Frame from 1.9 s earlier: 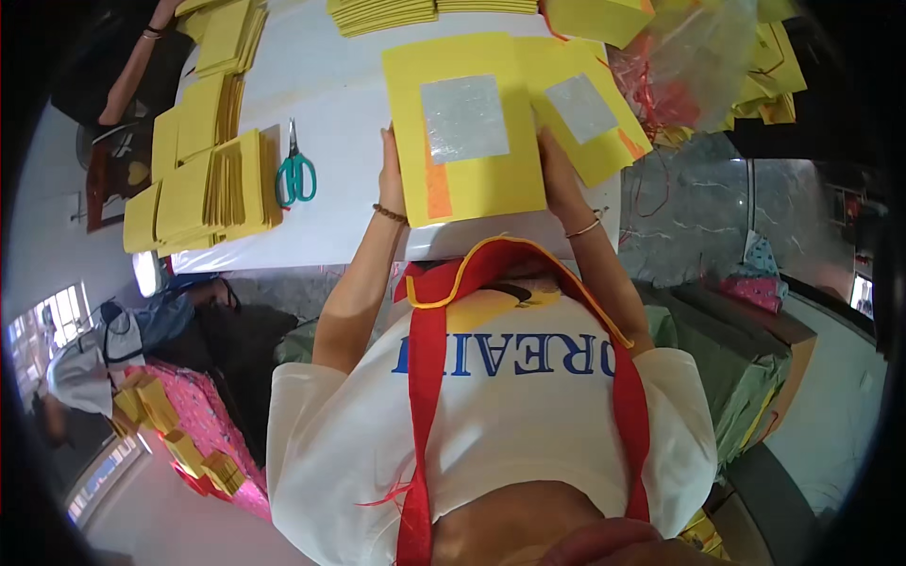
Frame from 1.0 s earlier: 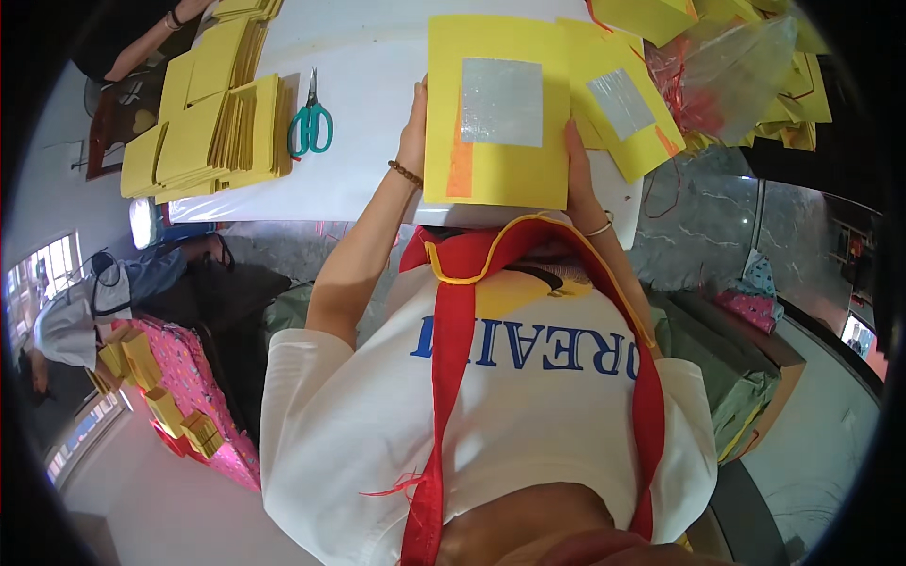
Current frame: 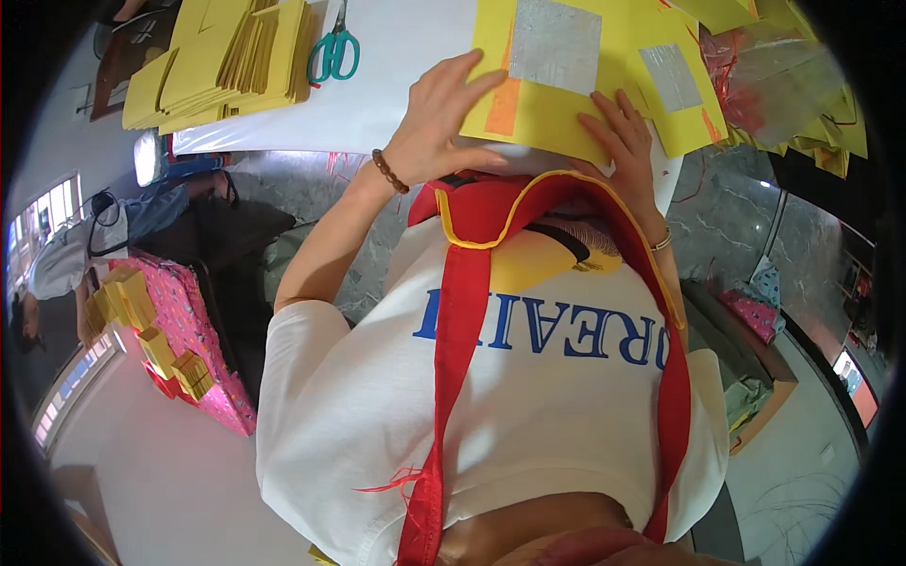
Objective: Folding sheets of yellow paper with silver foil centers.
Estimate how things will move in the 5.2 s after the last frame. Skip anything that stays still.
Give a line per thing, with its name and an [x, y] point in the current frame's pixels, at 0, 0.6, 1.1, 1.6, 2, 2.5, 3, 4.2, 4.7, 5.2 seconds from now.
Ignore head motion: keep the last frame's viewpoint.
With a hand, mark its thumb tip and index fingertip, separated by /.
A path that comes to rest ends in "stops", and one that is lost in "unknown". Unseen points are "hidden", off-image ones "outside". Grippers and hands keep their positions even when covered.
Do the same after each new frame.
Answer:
left hand: [499, 143]/[496, 71] [496, 135]/[509, 87] [488, 122]/[525, 104] [482, 129]/[503, 114] [481, 141]/[492, 117] [478, 115]/[482, 102] [470, 93]/[473, 91] [488, 141]/[538, 113] [492, 100]/[525, 87] [484, 139]/[533, 109]
right hand: [570, 161]/[580, 115] [574, 162]/[581, 120] [567, 155]/[586, 107] [576, 152]/[582, 119] [572, 158]/[575, 125] [574, 151]/[580, 117] [588, 133]/[612, 86] [602, 115]/[606, 85] [621, 114]/[620, 85] [606, 105]/[608, 83]

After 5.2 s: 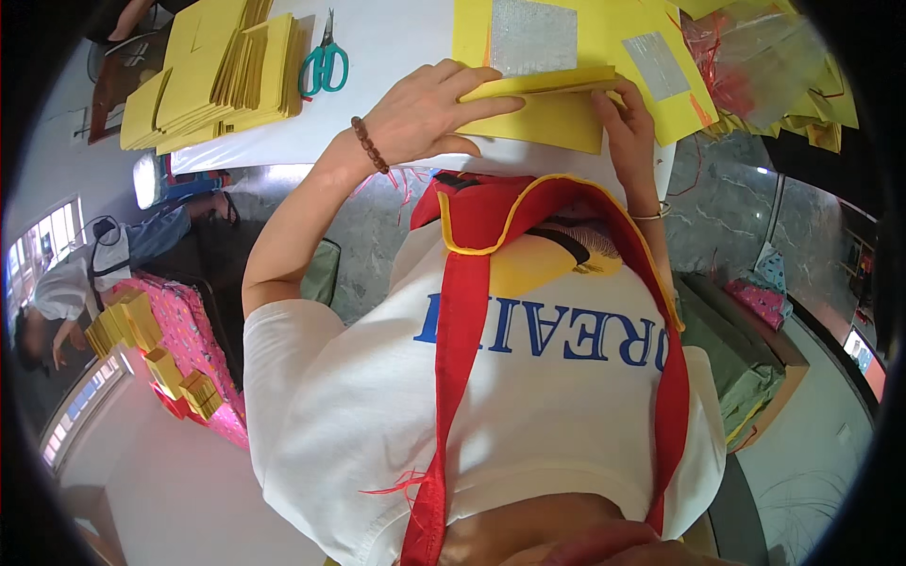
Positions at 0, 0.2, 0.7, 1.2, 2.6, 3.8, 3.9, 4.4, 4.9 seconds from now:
thin bunch of yellow foil-centered sheets: [534, 45] [534, 43] [535, 43] [534, 45] [534, 42] [553, 44] [551, 37] [562, 12] [557, 34]
left hand: [475, 138]/[521, 104] [472, 139]/[520, 98] [474, 94]/[480, 85] [468, 137]/[508, 102] [466, 91]/[487, 54] [445, 28]/outside [444, 22]/outside outside [452, 16]/outside
right hand: [594, 97]/[594, 75] [594, 97]/[594, 76] [596, 108]/[601, 79] [594, 98]/[593, 78] [593, 97]/[604, 75] [609, 117]/[609, 97] [614, 111]/[615, 89] [629, 86]/[617, 62] [608, 112]/[615, 75]

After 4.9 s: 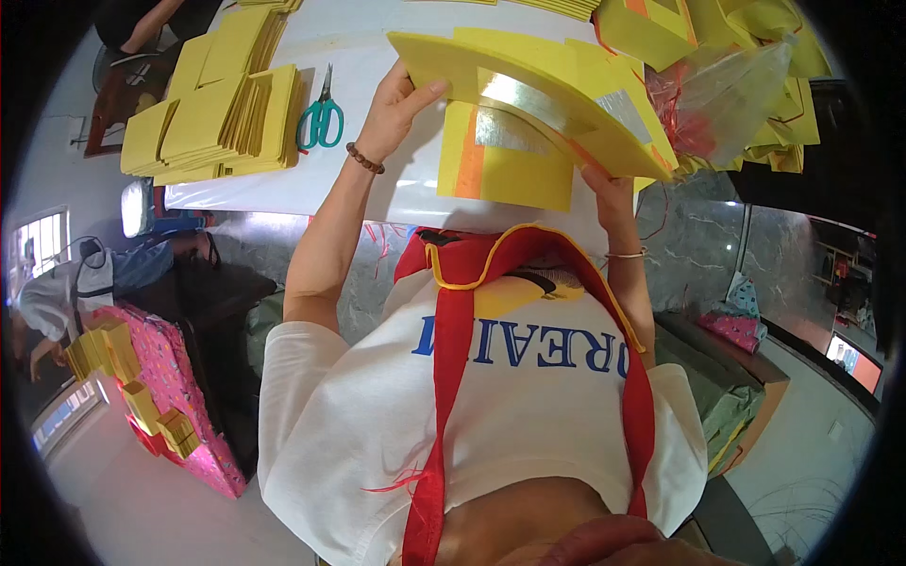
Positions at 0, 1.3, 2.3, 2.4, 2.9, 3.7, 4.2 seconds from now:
thin bunch of yellow foil-centered sheets: [532, 102] [551, 99] [514, 151] [516, 146] [579, 108] [546, 118] [556, 106]
left hand: [443, 86]/[443, 55] [507, 138]/[537, 117] [452, 179]/[478, 157] [454, 175]/[471, 146] [503, 100]/[466, 36] [458, 96]/[455, 55] [467, 75]/[469, 50]
right hand: [575, 171]/[582, 136] [577, 166]/[557, 145] [557, 190]/[556, 169] [594, 178]/[606, 153] [623, 179]/[620, 154] [595, 198]/[610, 161] [606, 161]/[606, 143]

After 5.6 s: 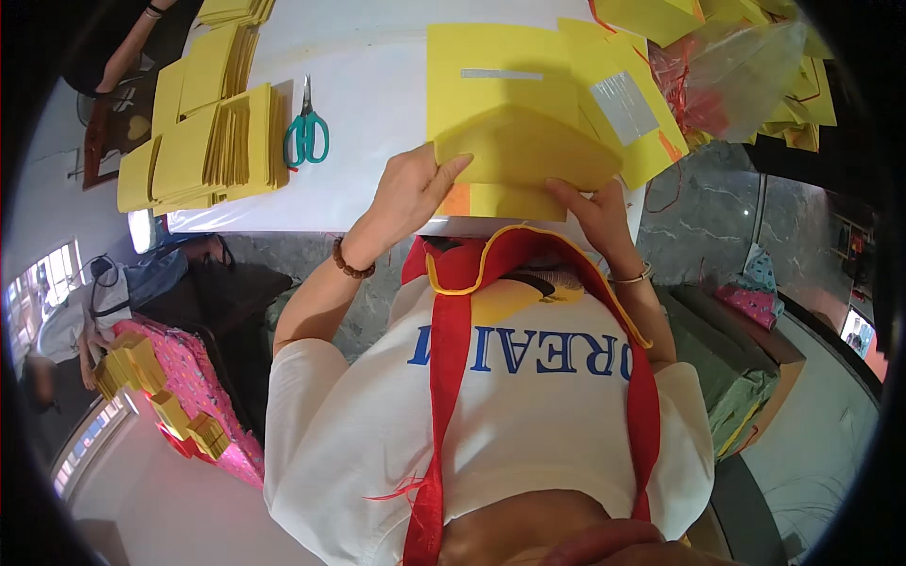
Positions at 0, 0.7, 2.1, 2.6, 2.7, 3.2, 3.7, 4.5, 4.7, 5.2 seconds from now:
thin bunch of yellow foil-centered sheets: [521, 147] [517, 87] [520, 116] [526, 117] [526, 116] [520, 117] [518, 138] [399, 27] outside [359, 31]
left hand: [461, 163]/[457, 160] [463, 146]/[426, 84] [470, 161]/[510, 147] [467, 159]/[509, 150] [465, 159]/[508, 148] [482, 234]/[509, 164] [485, 228]/[509, 164] [478, 110]/[495, 68] [380, 47]/[385, 0] [394, 68]/[398, 38]
right hand: [549, 192]/[549, 174] [564, 165]/[567, 138] [562, 160]/[564, 143] [515, 211]/[510, 190] [515, 209]/[511, 186] [528, 214]/[522, 184] [582, 171]/[600, 148] [583, 143]/[594, 109] [561, 161]/[568, 133] [539, 170]/[537, 157]

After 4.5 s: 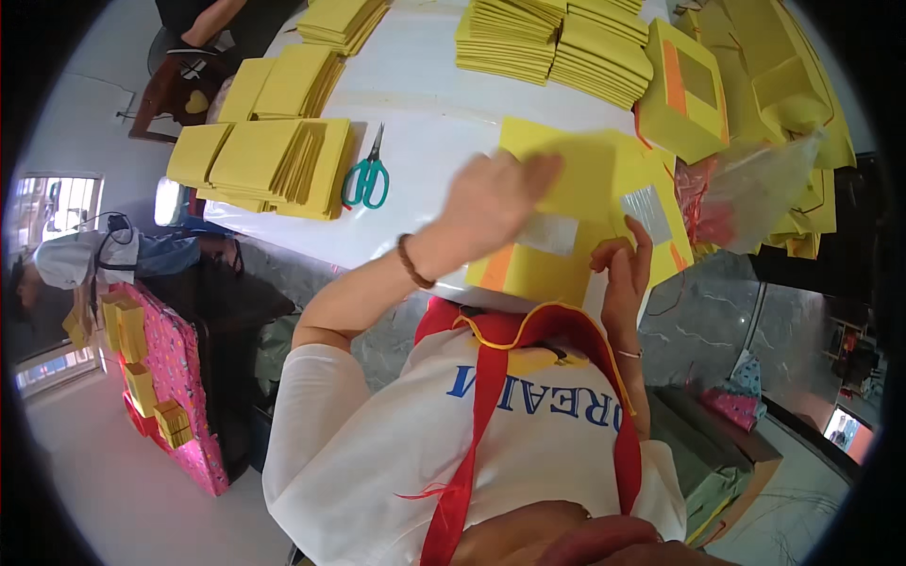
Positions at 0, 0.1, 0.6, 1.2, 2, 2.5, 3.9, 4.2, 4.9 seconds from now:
stack of yellow paper with silver foil centers: [541, 249] [541, 249] [541, 249] [541, 249] [543, 213] [554, 152] stops
thin bunch of yellow foil-centered sheets: [552, 167] [491, 91] [447, 110] [443, 108] [441, 117] stops
left hand: [528, 202]/[551, 170] [459, 123]/[476, 84] [454, 139]/[464, 112] [460, 133]/[462, 106] [471, 185]/[496, 168] [462, 179]/[479, 164] [488, 250]/[489, 248] [488, 251]/[490, 251] [491, 259]/[505, 240]
right hand: [605, 244]/[619, 216] [584, 256]/[594, 233] [563, 261]/[565, 249] [582, 255]/[586, 242] [601, 232]/[585, 208] [606, 242]/[607, 217] [613, 260]/[577, 261] [620, 257]/[578, 260] [578, 267]/[578, 250]

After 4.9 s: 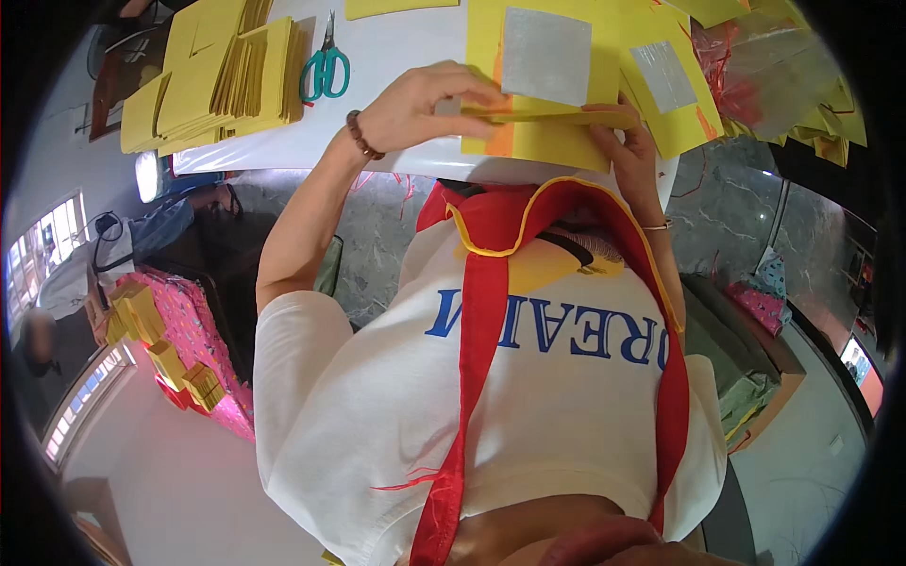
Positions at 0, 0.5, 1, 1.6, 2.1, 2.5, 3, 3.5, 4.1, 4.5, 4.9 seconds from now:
thin bunch of yellow foil-centered sheets: [546, 59] [542, 105] [540, 74] [536, 72] [544, 70] [534, 75] [536, 76] [537, 75] [537, 39] outside outside
left hand: [479, 124]/[494, 99] [453, 132]/[491, 109] [475, 73]/[469, 73] [474, 75]/[456, 42] [536, 92]/[546, 41] [557, 146]/[569, 82] [512, 91]/[532, 56] [510, 116]/[534, 93] [502, 71]/[535, 35] outside [401, 6]/outside
right hand: [592, 130]/[589, 111] [589, 149]/[591, 126] [591, 115]/[596, 90] [586, 107]/[592, 87] [586, 107]/[592, 87] [590, 110]/[603, 83] [532, 170]/[528, 119] [595, 132]/[589, 87] [653, 117]/[660, 92] [632, 115]/[630, 98] [632, 115]/[628, 99]

